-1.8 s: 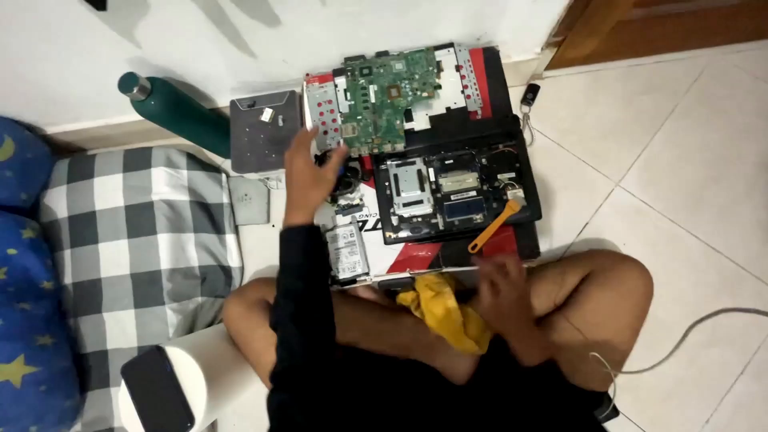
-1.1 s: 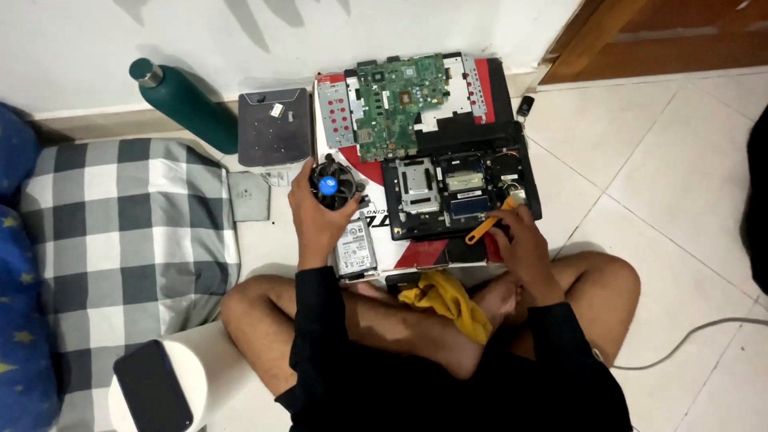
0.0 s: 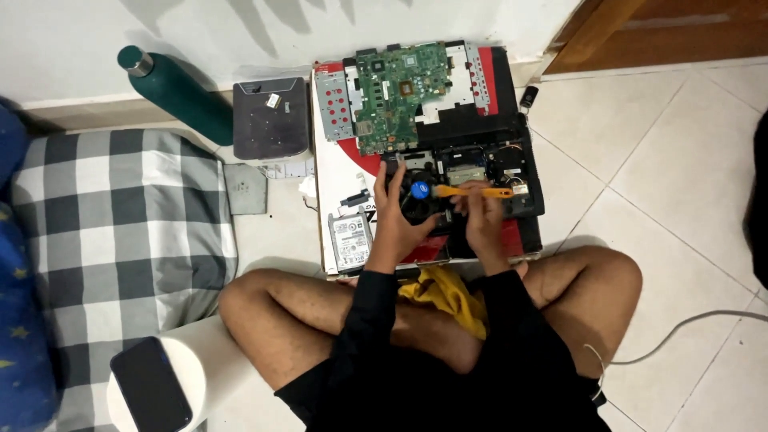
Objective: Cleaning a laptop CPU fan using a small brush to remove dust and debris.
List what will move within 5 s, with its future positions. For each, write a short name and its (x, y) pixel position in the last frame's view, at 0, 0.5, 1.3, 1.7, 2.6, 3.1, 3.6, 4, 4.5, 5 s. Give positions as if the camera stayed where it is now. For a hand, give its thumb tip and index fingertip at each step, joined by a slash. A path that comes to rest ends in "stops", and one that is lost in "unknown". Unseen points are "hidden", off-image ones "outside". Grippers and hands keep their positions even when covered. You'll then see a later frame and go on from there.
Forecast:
small orange-handled brush: (472, 192) (471, 194) (454, 199) (462, 193) (467, 190) (462, 188) (464, 187) (456, 195) stops
left hand: (439, 217)/(403, 162) (436, 214)/(398, 183) (432, 216)/(397, 181) (435, 220)/(399, 183) (434, 216)/(398, 180) (432, 215)/(397, 177) (432, 213)/(398, 176) (433, 218)/(395, 181) (433, 220)/(393, 182) (433, 218)/(389, 182)
right hand: (475, 186)/(461, 189) (472, 187)/(458, 194) (456, 192)/(441, 197) (459, 190)/(447, 197) (459, 188)/(450, 193) (460, 185)/(449, 189) (459, 183)/(449, 189) (445, 189)/(437, 196) (448, 192)/(440, 197) (440, 193)/(435, 189)

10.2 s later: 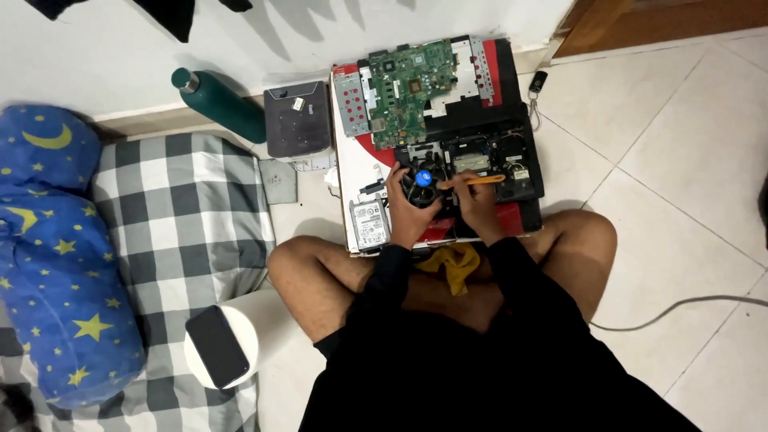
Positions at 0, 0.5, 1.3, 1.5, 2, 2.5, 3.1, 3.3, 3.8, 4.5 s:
right hand: (455, 176)/(450, 183) (446, 184)/(447, 188) (452, 182)/(447, 187) (448, 182)/(443, 187) (457, 182)/(453, 189) (453, 175)/(447, 179) (445, 184)/(439, 189) (441, 184)/(440, 184) (450, 179)/(445, 181) (450, 179)/(448, 188)

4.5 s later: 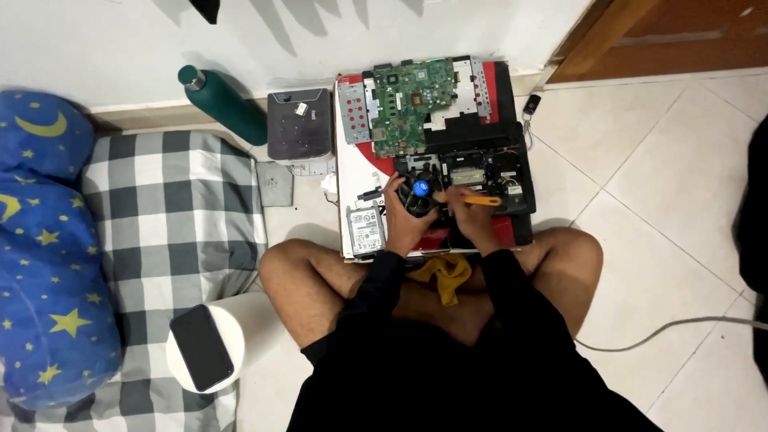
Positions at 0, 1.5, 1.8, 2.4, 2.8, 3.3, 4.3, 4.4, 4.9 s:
small orange-handled brush: (467, 199) (469, 188) (475, 182) (472, 182) (477, 187) (464, 190) (474, 184) stops
right hand: (448, 189)/(445, 198) (448, 184)/(446, 181) (452, 179)/(451, 178) (446, 180)/(447, 181) (461, 179)/(458, 184) (444, 183)/(441, 187) (448, 180)/(450, 182) (453, 178)/(452, 184) (446, 176)/(445, 182)

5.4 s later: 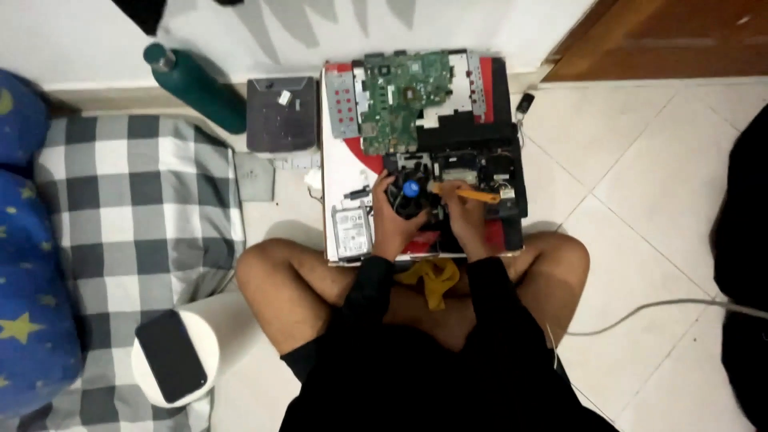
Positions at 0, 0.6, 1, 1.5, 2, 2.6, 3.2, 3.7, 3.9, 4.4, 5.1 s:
small orange-handled brush: (464, 193) (463, 185) (455, 187) (456, 189) (457, 191) (461, 188) (447, 200) (441, 184) (439, 183) (442, 181) (453, 180)
left hand: (428, 212)/(392, 179) (432, 209)/(395, 175) (416, 196)/(400, 177) (413, 190)/(408, 180) (417, 193)/(404, 177) (416, 197)/(404, 181) (416, 200)/(391, 174) stops
right hand: (446, 186)/(443, 191) (443, 182)/(437, 180) (434, 187)/(430, 190) (433, 186)/(427, 190) (435, 183)/(428, 183) (435, 185)/(437, 181) (432, 198)/(428, 193) (434, 185)/(435, 182) (430, 182)/(427, 179) (435, 186)/(449, 202) (443, 187)/(461, 201)

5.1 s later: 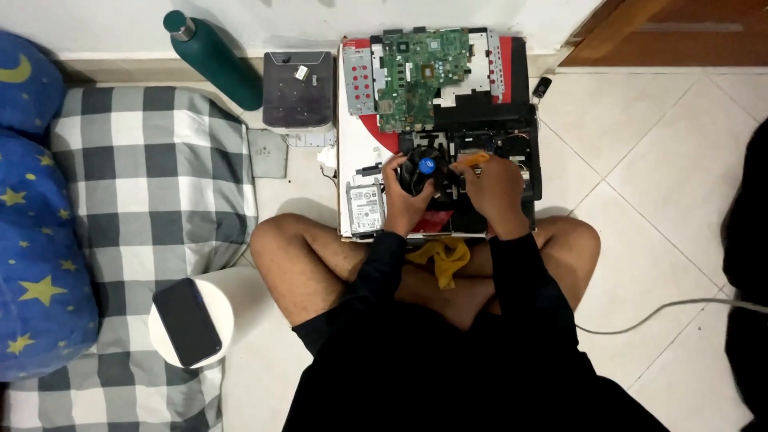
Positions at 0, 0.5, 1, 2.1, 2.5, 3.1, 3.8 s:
right hand: (458, 169)/(475, 184) (447, 169)/(446, 164) (460, 175)/(456, 177) (447, 160)/(442, 167) (446, 165)/(443, 161) stops

